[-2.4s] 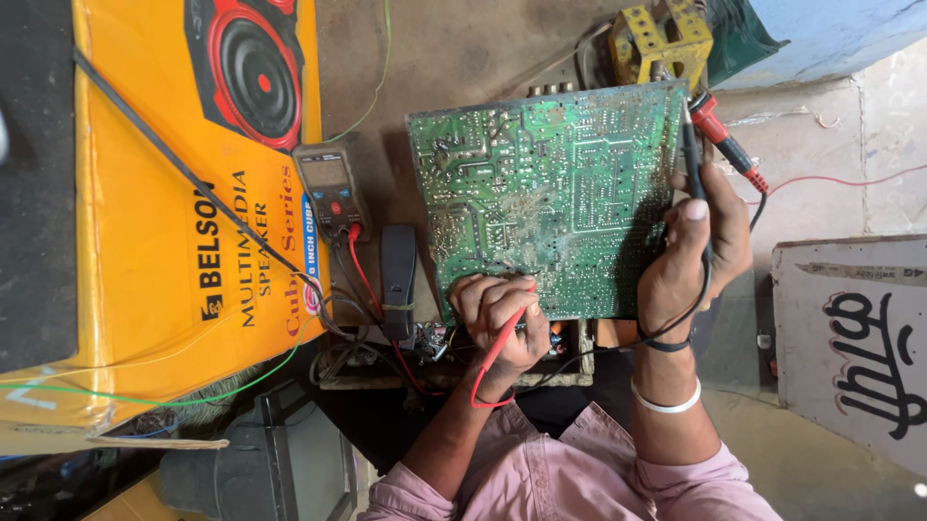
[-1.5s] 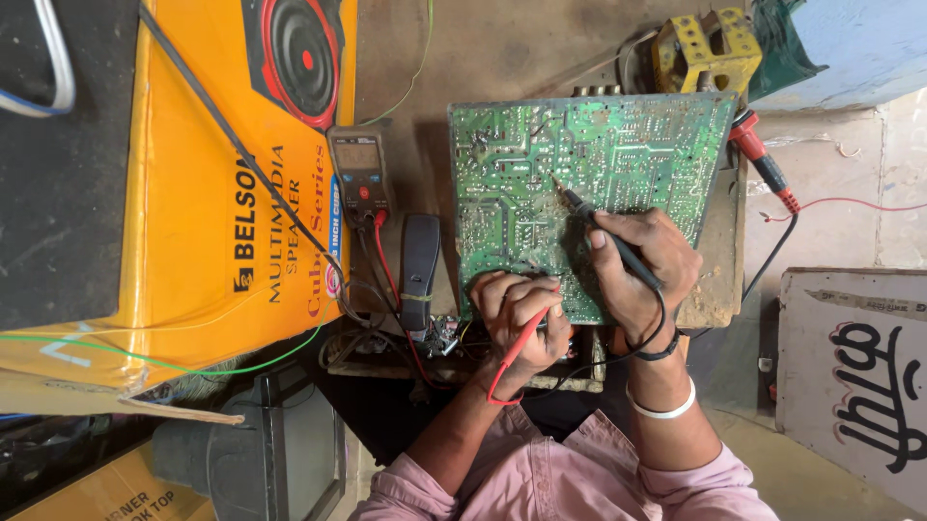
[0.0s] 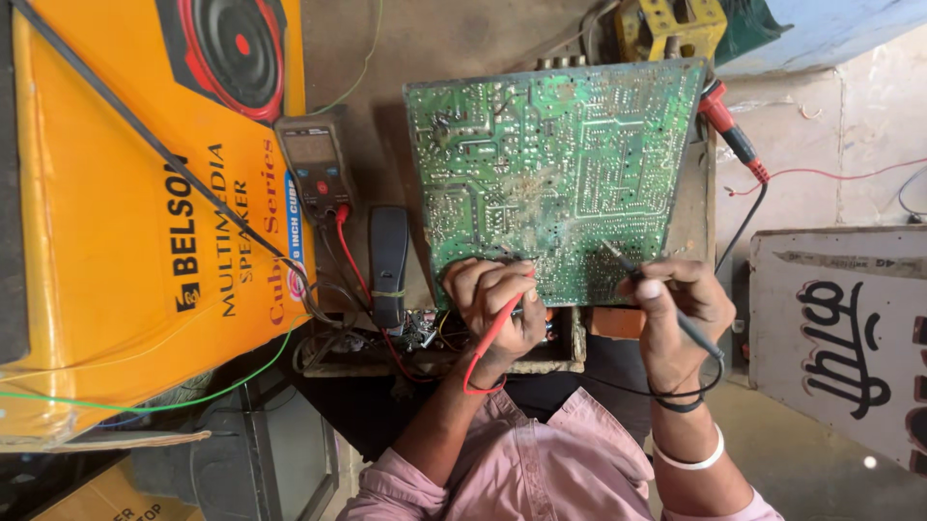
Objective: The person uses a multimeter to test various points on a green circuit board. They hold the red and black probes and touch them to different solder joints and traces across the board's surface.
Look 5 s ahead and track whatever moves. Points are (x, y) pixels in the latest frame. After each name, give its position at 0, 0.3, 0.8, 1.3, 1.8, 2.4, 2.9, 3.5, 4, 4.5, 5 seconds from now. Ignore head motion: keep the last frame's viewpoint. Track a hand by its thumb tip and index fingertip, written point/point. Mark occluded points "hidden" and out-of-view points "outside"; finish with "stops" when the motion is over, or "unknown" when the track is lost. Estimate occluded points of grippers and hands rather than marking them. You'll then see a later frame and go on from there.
black multimeter probe: (666, 304) (671, 278) (636, 307) (625, 284) (629, 279) (632, 305) (625, 302) (621, 305) stops
right hand: (649, 274)/(648, 269) (701, 272)/(648, 246) (598, 279)/(608, 259) (592, 256)/(598, 241) (588, 252)/(594, 236) (588, 273)/(597, 271) (585, 267)/(600, 261) (583, 266)/(597, 262) (585, 266)/(598, 262) (586, 263)/(592, 255) (588, 265)/(605, 254)

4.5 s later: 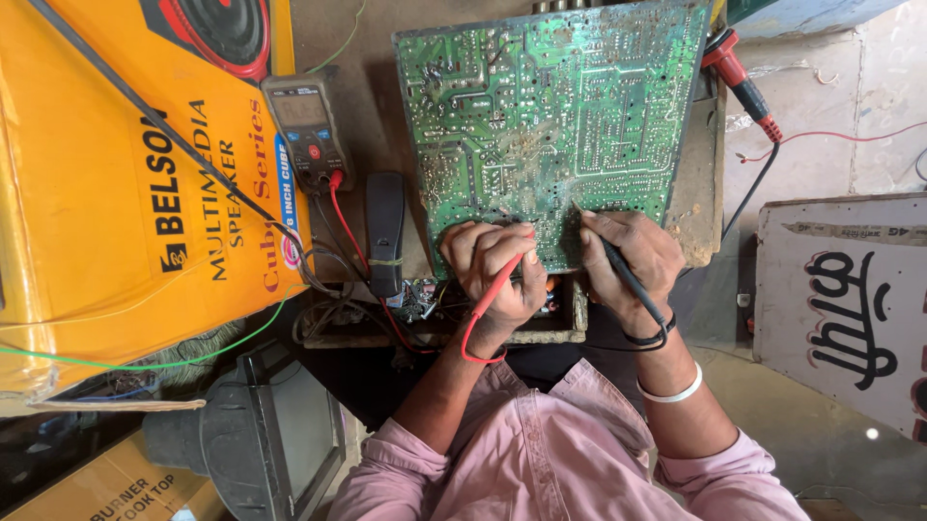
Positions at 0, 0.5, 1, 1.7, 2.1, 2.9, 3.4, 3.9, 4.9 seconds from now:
black multimeter probe: (620, 268) (619, 263) (618, 280) (620, 281) (633, 281) (643, 270) (634, 267) (627, 266) (586, 236)
right hand: (586, 227)/(592, 218) (589, 229)/(606, 217) (576, 247)/(583, 245) (577, 248)/(585, 247) (590, 243)/(606, 242) (596, 232)/(613, 232) (588, 228)/(603, 225) (583, 230)/(596, 224) (555, 213)/(574, 200)

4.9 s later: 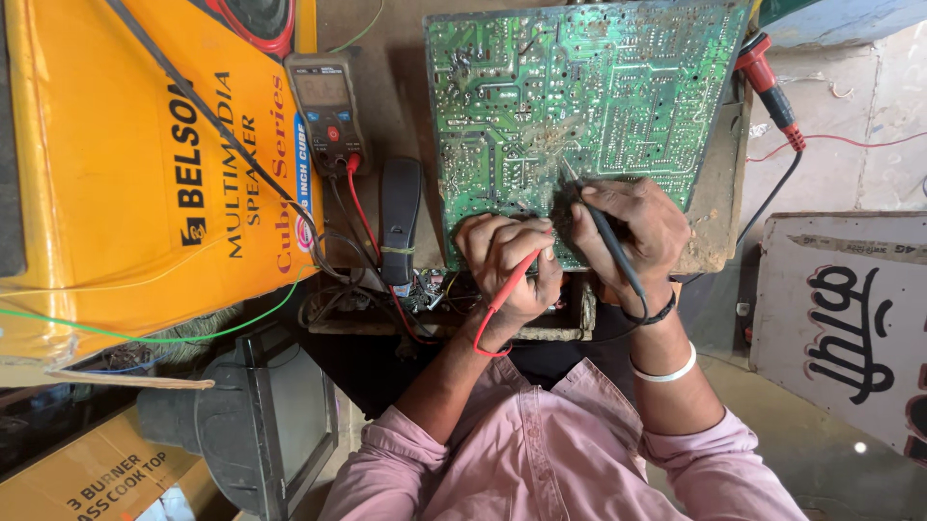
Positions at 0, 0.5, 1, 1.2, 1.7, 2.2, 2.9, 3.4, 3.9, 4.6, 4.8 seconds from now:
black multimeter probe: (604, 232) (603, 220) (598, 206) (598, 208) (596, 199) (588, 185) (596, 162) (599, 162) (619, 175) (621, 161) (621, 165)
right hand: (573, 207)/(594, 194) (574, 204)/(606, 200) (568, 198)/(589, 179) (564, 202)/(582, 176) (586, 199)/(588, 164) (578, 196)/(578, 159) (591, 184)/(598, 141) (591, 182)/(600, 139) (611, 180)/(622, 140) stops

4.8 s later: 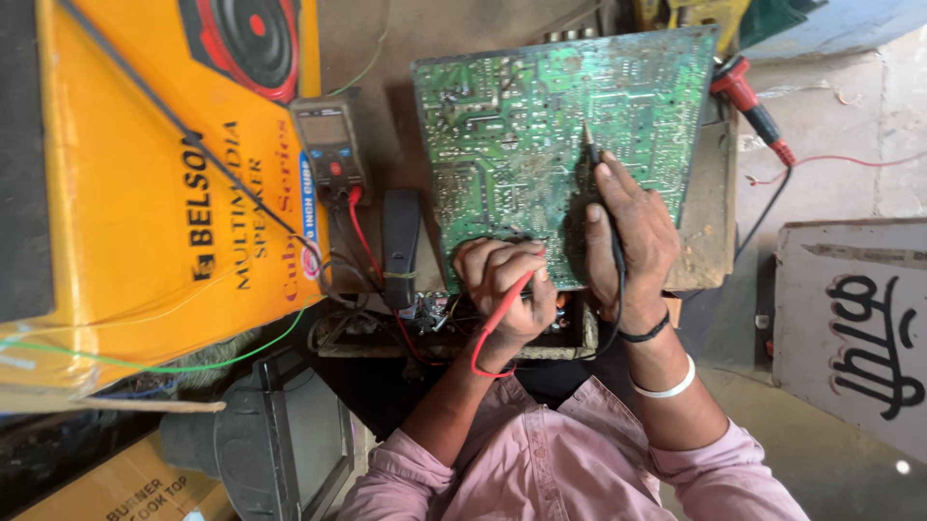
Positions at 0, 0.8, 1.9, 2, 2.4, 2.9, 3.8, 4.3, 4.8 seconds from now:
black multimeter probe: (603, 192) (602, 192) (571, 215) (570, 217) (559, 247) (552, 242) (572, 240) (556, 226) (556, 223)
right hand: (597, 204)/(603, 168) (596, 203)/(603, 168) (562, 226)/(559, 192) (563, 226)/(558, 194) (552, 249)/(541, 226) (548, 250)/(534, 223) (557, 243)/(574, 230) (559, 239)/(557, 224) (558, 239)/(556, 216)

